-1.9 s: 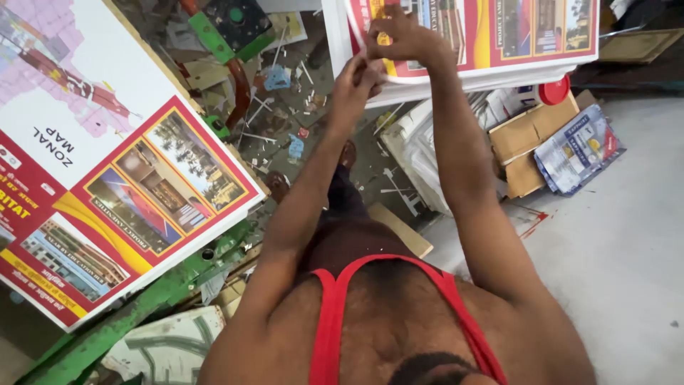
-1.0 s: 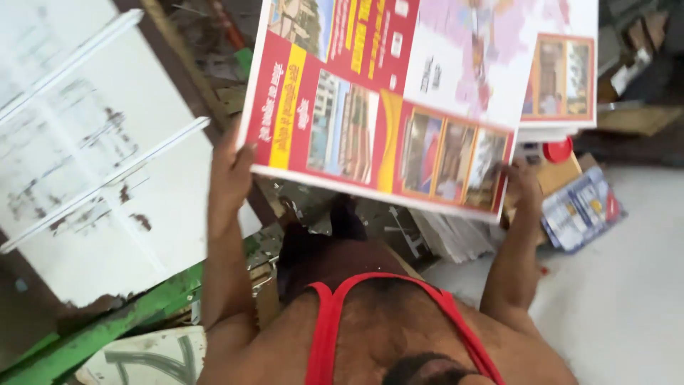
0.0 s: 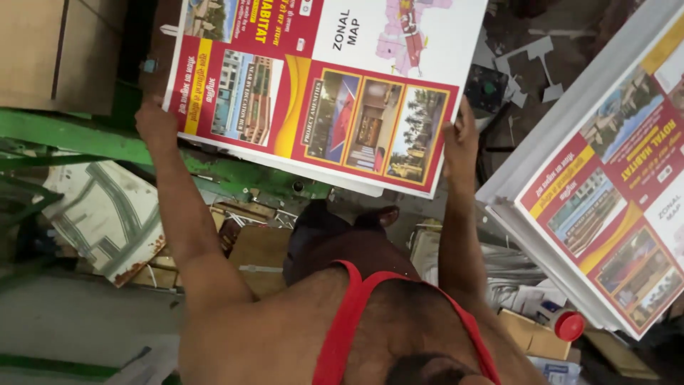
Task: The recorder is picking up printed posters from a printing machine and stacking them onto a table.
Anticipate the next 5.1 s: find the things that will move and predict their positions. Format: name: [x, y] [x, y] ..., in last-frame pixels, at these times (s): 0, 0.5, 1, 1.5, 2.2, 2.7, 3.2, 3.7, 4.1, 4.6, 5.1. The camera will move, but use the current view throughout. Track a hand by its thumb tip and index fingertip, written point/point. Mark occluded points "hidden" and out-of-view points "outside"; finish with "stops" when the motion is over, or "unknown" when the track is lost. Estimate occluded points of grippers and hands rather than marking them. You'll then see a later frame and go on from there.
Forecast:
red and yellow printed poster: [326, 70] [299, 74] [334, 146] [334, 146] [334, 146] [334, 146] [334, 146] [334, 146] [334, 146] [334, 146] hidden
red and yellow printed poster: [620, 198] [620, 198] [620, 198] [620, 198] [640, 309] [667, 314] [606, 291] [585, 290] [603, 270] [633, 246] [475, 180]
left hand: [168, 110]/[163, 101] [147, 109]/[134, 97] [323, 170]/[330, 159] [447, 264]/[455, 268] [520, 245]/[525, 242] [567, 238]/[559, 235] [488, 245]/[484, 212] [480, 245]/[488, 219] [474, 236]/[477, 226] [472, 232]/[480, 206] [317, 196]/[314, 168]
right hand: [446, 123]/[460, 97] [454, 110]/[475, 95] [467, 129]/[486, 110] [551, 215]/[571, 219] [547, 230]/[549, 228] [590, 242]/[590, 233] [570, 339]/[577, 341] [561, 331]/[556, 313] [566, 343]/[565, 330] [560, 356]/[562, 345] [500, 303]/[501, 286]

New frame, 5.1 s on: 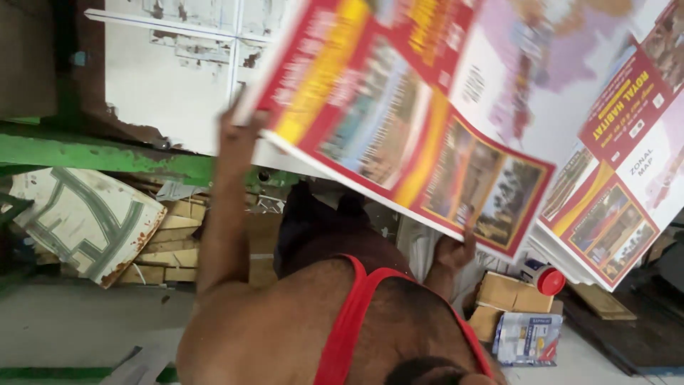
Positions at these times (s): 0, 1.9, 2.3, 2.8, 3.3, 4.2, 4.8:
red and yellow printed poster: [438, 91] [314, 52] [269, 50] [228, 30] stops
red and yellow printed poster: [625, 160] [625, 160] [625, 160] [625, 160] [625, 160] [575, 212] [621, 213]
left hand: [270, 117]/[266, 89] [140, 88]/[102, 73] [162, 98]/[121, 87] [331, 175]/[345, 169] [430, 175]/[437, 175] [468, 159]/[477, 153] [470, 157]/[481, 149]
right hand: [471, 232]/[472, 217] [415, 63]/[435, 46] [418, 56]/[438, 30] [448, 109]/[457, 96] [480, 157]/[505, 148] [480, 153]/[487, 149] [553, 190]/[570, 161]

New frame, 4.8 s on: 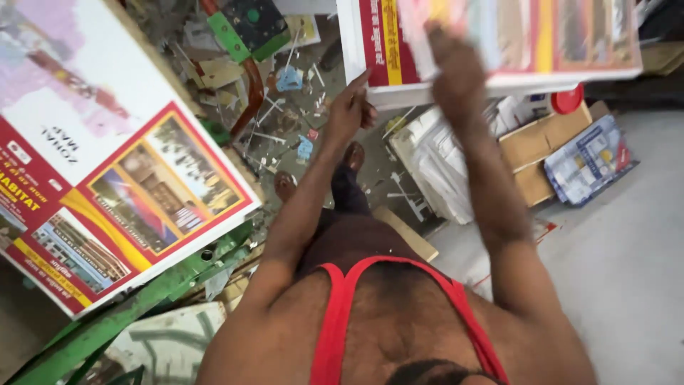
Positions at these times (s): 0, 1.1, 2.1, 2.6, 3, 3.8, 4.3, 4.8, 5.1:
red and yellow printed poster: [524, 37] [336, 60] [67, 155] [81, 148] [16, 118] hidden hidden hidden [29, 207]
red and yellow printed poster: [385, 43] [385, 43] [385, 43] [385, 43] [385, 43] [385, 43] [489, 64] [481, 54] [505, 27]
left hand: [364, 91]/[369, 73] [179, 215]/[158, 178] [63, 259]/[39, 265] [48, 261]/[17, 260] [90, 231]/[65, 225] [205, 201]/[210, 187] [322, 131]/[330, 126] [373, 70]/[373, 62] [395, 54]/[386, 23]
right hand: [450, 65]/[434, 28] [487, 124]/[501, 106] [193, 98]/[176, 68] [240, 36]/[234, 3] [260, 27]/outside [379, 61]/[396, 39] [377, 64]/[385, 56] [379, 56]/[378, 48] [428, 114]/[435, 104]

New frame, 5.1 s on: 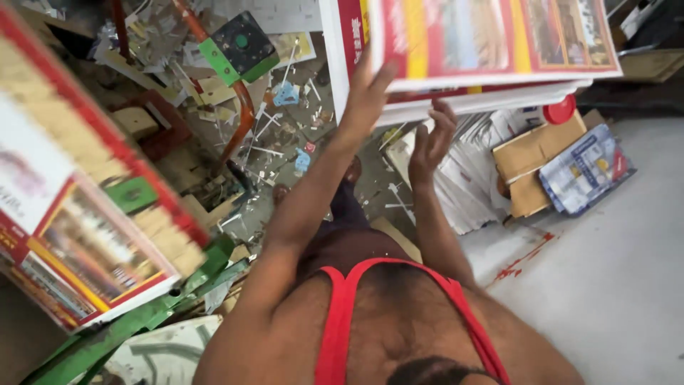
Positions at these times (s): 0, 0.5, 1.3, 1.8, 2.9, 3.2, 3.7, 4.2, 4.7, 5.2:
red and yellow printed poster: [492, 37] [418, 51] [366, 55] [189, 125] [153, 161] [136, 181] [89, 194] stops
red and yellow printed poster: [358, 48] [358, 48] [358, 48] [358, 48] [358, 48] [358, 48] [358, 48] [477, 97] [470, 87] [483, 54]
left hand: [389, 69]/[378, 42] [305, 150]/[300, 131] [225, 203]/[209, 170] [88, 277]/[62, 262] [74, 299]/[53, 307] [114, 285]/[88, 301] [112, 330]/[129, 314] [279, 181]/[285, 173] [350, 135]/[358, 128] [396, 74]/[388, 42]
right hand: [425, 124]/[431, 114] [517, 139]/[506, 129] [471, 164]/[463, 150] [321, 145]/[313, 132] [258, 83]/[249, 53] [261, 84]/[246, 54] [285, 89]/[280, 72] [376, 93]/[388, 80] [362, 93]/[376, 86] [440, 113]/[440, 116]

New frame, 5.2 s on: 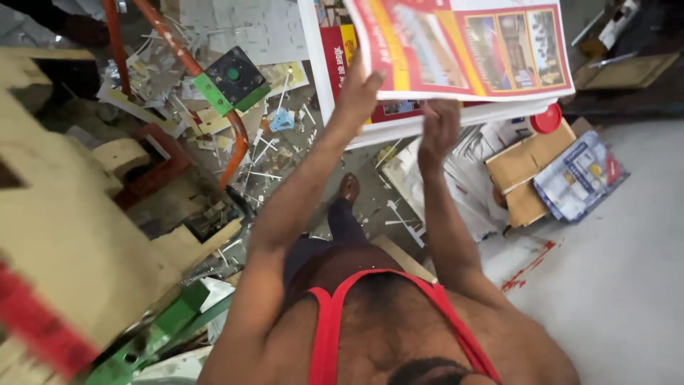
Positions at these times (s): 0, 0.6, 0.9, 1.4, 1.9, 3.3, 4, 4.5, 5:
red and yellow printed poster: [465, 45] [368, 57] [352, 50] [304, 83] [195, 191] [46, 258] outside stops
left hand: [381, 72]/[371, 40] [294, 170]/[290, 156] [304, 163]/[300, 151] [285, 165]/[271, 146] [193, 238]/[179, 212] [80, 330]/[65, 340] [142, 301]/[130, 286] outside outside
right hand: [427, 108]/[428, 110] [480, 145]/[469, 138] [460, 137]/[455, 128] [457, 151]/[450, 134] [423, 204]/[430, 192] [230, 215]/[224, 183] [254, 119]/[240, 90] [241, 119]/[225, 81] [291, 113]/[287, 97]

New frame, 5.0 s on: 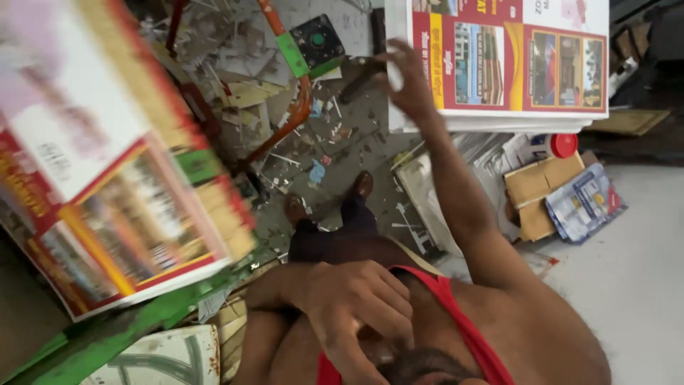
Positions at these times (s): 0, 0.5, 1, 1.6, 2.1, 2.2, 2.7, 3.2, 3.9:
red and yellow printed poster: [511, 51] [529, 84] [535, 78] [581, 59] [496, 61] [499, 62] [435, 83] [189, 179] [122, 174]
left hand: [386, 365]/outside [354, 150]/[355, 141] [397, 119]/[403, 112] [419, 105]/[412, 81] [376, 152]/[373, 140] [385, 155]/[383, 143] [324, 135]/[320, 109] [128, 241]/[110, 219] [97, 254]/[73, 258]
right hand: [376, 76]/[379, 57] [416, 106]/[430, 92] [407, 101]/[414, 95] [528, 152]/[527, 147] [515, 163]/[498, 152] [508, 156]/[499, 145] [540, 189]/[535, 163] [435, 166]/[439, 137] [281, 116]/[282, 74]

